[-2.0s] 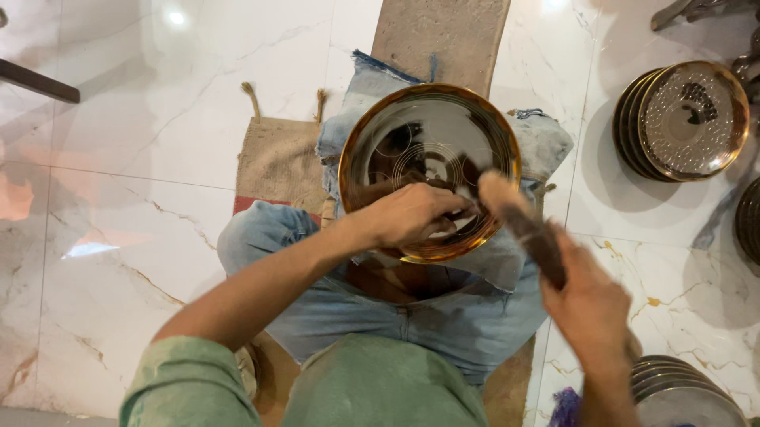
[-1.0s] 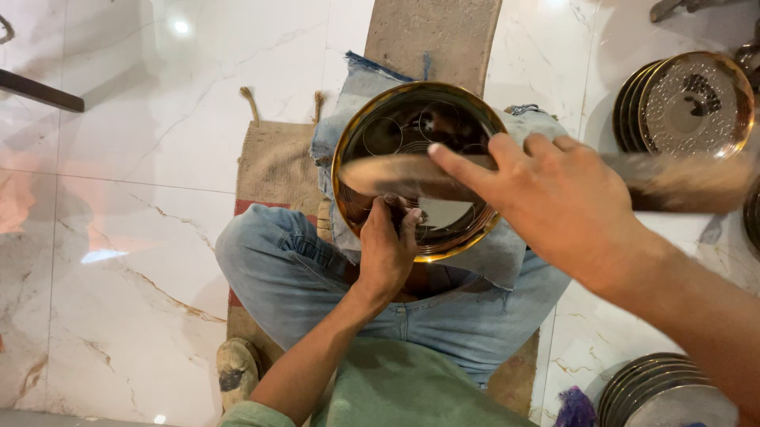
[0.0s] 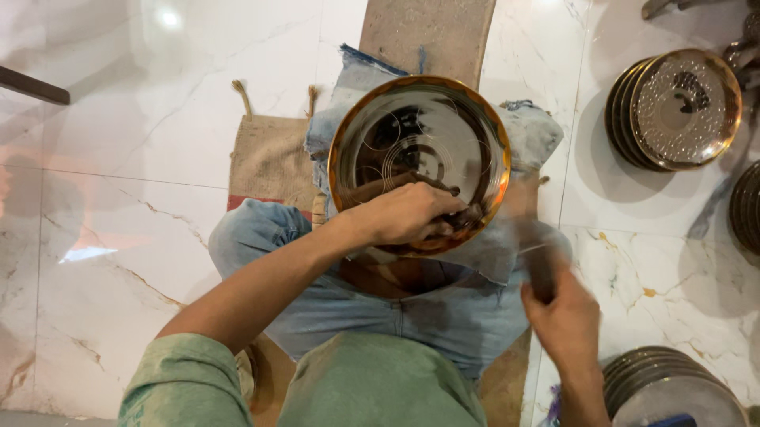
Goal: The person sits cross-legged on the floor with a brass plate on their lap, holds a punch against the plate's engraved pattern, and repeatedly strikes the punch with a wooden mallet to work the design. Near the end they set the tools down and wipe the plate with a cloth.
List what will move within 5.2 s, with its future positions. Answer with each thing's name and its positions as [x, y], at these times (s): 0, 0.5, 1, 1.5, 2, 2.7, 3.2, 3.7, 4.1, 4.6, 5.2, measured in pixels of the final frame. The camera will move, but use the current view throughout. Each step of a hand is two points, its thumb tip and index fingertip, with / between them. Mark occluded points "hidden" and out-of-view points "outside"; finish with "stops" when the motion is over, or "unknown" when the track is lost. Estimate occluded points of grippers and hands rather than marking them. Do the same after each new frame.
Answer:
wooden mallet: [537, 259] [563, 276] [543, 228] [538, 190] [431, 134] [567, 211] [550, 221] [576, 274] [561, 242] [500, 170] [414, 140]
small metal punch: [461, 216] [466, 209] [454, 190] [388, 195] [383, 200] [430, 189] [446, 191] [468, 201] [462, 192] [392, 183] [383, 196]
left hand: [448, 238]/[463, 213] [446, 225]/[478, 201] [445, 210]/[467, 184] [410, 203]/[395, 194] [406, 199]/[390, 198] [435, 204]/[437, 183] [442, 213]/[448, 192] [447, 219]/[482, 200] [448, 209]/[477, 189] [411, 193]/[397, 178] [408, 195]/[391, 192]
right hand: [524, 286]/[550, 249] [525, 297]/[566, 271] [541, 258]/[560, 207] [526, 195]/[464, 139] [461, 187]/[464, 94] [569, 232]/[546, 166] [546, 250]/[562, 209] [525, 298]/[580, 272] [526, 269]/[578, 226] [544, 198]/[469, 138] [477, 199]/[454, 119]

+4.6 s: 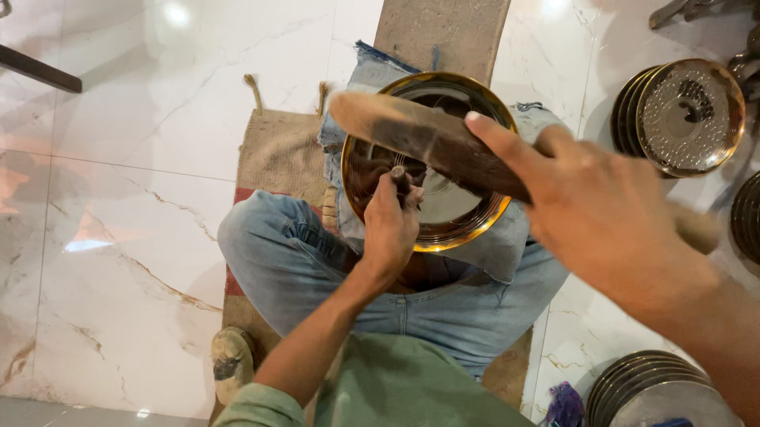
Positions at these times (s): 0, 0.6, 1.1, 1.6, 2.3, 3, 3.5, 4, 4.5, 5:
wooden mallet: [511, 168] [428, 135] [570, 193] [558, 211] [560, 265] [522, 280] [542, 157] [630, 205] [651, 131] [582, 228]
small metal punch: [400, 180] [390, 194] [413, 184] [397, 150] [470, 204] [406, 114] [378, 188] [420, 174] [441, 173] [451, 187]
left hand: [418, 191]/[405, 176] [415, 193]/[398, 190] [430, 187]/[419, 177] [427, 169]/[416, 148] [457, 213]/[483, 202] [415, 143]/[420, 110] [399, 195]/[387, 182] [432, 197]/[423, 161] [446, 195]/[450, 162] [451, 206]/[461, 174]
right hand: [553, 197]/[482, 136] [488, 196]/[470, 115] [553, 200]/[498, 126] [566, 245]/[575, 178] [513, 282]/[573, 245] [470, 292]/[530, 271] [507, 199]/[577, 158] [528, 227]/[583, 199] [563, 181]/[678, 112] [561, 227]/[573, 164]

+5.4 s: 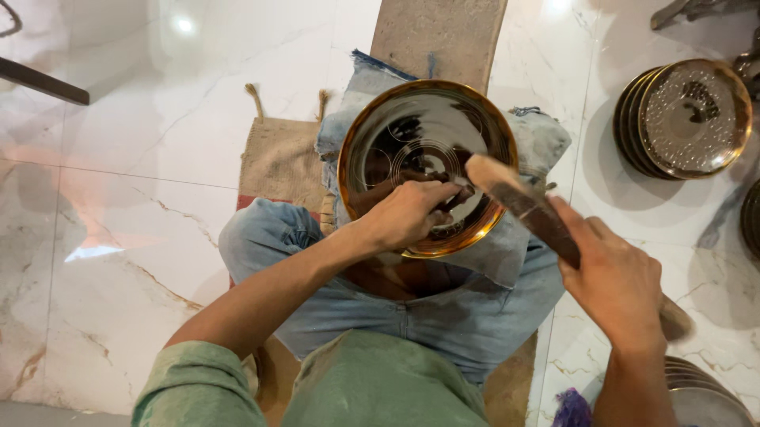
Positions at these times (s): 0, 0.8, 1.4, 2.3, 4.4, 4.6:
wooden mallet: [570, 243] [531, 256] [551, 273] [533, 269] stops
small metal punch: [456, 198] [459, 211] [481, 188] [477, 212] hidden hidden
left hand: [449, 218]/[463, 188] [442, 231]/[461, 206] [462, 205]/[490, 183] [462, 220]/[495, 212] unknown
right hand: [548, 248]/[567, 198] [522, 275]/[558, 229] [514, 296]/[566, 264] [507, 295]/[552, 267] [512, 281]/[548, 245] [511, 280]/[547, 245]

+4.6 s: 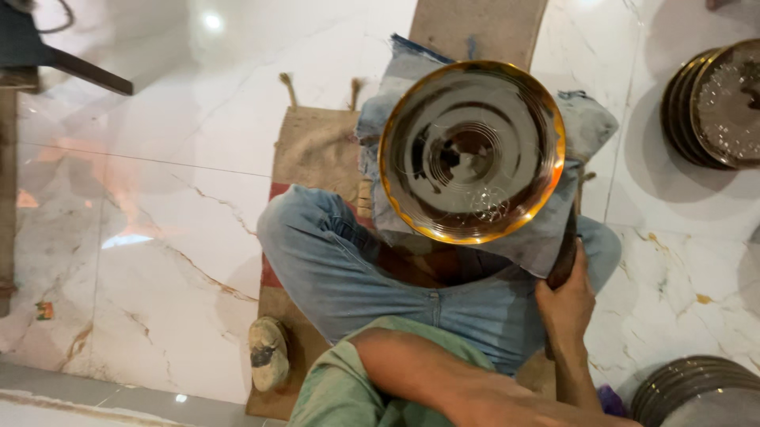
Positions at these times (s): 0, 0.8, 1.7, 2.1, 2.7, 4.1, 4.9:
wooden mallet: [563, 259] [557, 264] [615, 217] [596, 273] [602, 192] [630, 231] [612, 227]
small metal punch: hidden [485, 164] [500, 170] [511, 207] [485, 167] [508, 192] [479, 180]
left hand: outside [474, 179]/[489, 156] [491, 189]/[508, 160] [487, 214]/[523, 201] [482, 189]/[487, 164] [490, 209]/[521, 188] [479, 198]/[491, 173]
right hand: [542, 273]/[583, 237] [535, 275]/[582, 241] [591, 223]/[647, 167] [547, 276]/[600, 254] [596, 212]/[632, 137] [573, 264]/[621, 214] [606, 244]/[594, 179]

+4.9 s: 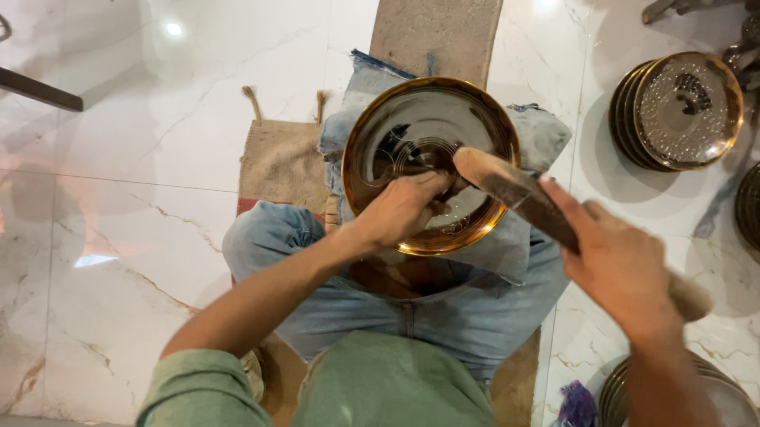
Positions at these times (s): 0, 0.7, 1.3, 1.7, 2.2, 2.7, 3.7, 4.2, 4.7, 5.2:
wooden mallet: [572, 230] [553, 190] [553, 249] [545, 307] [575, 229] [529, 166] [524, 321] [569, 247] [532, 207] [591, 237]
small metal punch: [446, 190] [453, 186] [474, 203] [477, 238] [441, 195] [425, 194] [477, 257] [462, 212] [421, 194] [465, 210]
left hand: [447, 207]/[458, 182] [453, 205]/[457, 174] [458, 222]/[481, 196] [452, 246]/[484, 238] [437, 213]/[449, 183] [441, 209]/[440, 184] [452, 264]/[471, 257] [448, 229]/[467, 209] [432, 213]/[431, 186] [448, 231]/[470, 204]
right hand: [568, 246]/[553, 185] [532, 221]/[573, 149] [550, 276]/[574, 226] [507, 312]/[555, 293] [553, 237]/[565, 170] [520, 206]/[550, 127] [494, 331]/[544, 312] [533, 281]/[566, 226] [529, 231]/[529, 155] [539, 266]/[589, 211]

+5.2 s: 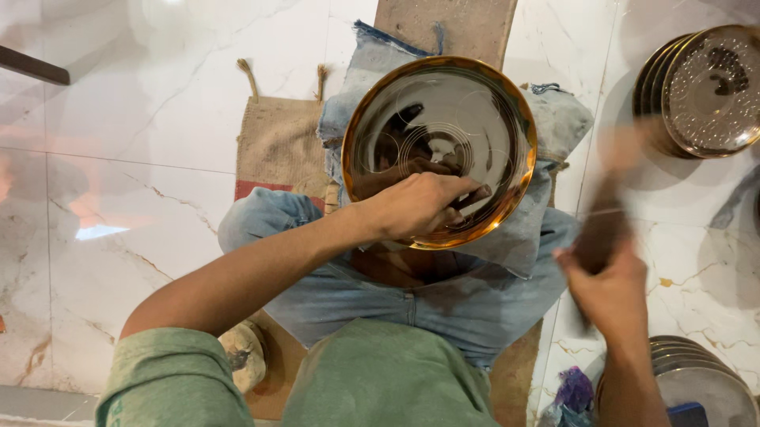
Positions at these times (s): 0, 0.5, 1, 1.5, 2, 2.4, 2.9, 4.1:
wooden mallet: [603, 228] [546, 319] [549, 300] [543, 190] [534, 177] [642, 224] [550, 162] [571, 187]
small metal punch: [471, 197] [474, 249] [471, 233] [428, 183] [396, 146] [427, 173] [436, 178] [447, 181]
left hand: [453, 219]/[478, 191] [453, 255]/[468, 250] [449, 241]/[471, 233] [430, 206]/[427, 185] [419, 163]/[407, 141] [434, 193]/[427, 155] [428, 202]/[446, 169] [441, 201]/[455, 169]
right hand: [546, 255]/[603, 201] [495, 320]/[532, 302] [497, 307]/[546, 285] [548, 224]/[535, 147] [504, 211]/[563, 163] [544, 209]/[626, 160] [542, 208]/[562, 131] [542, 224]/[567, 171]

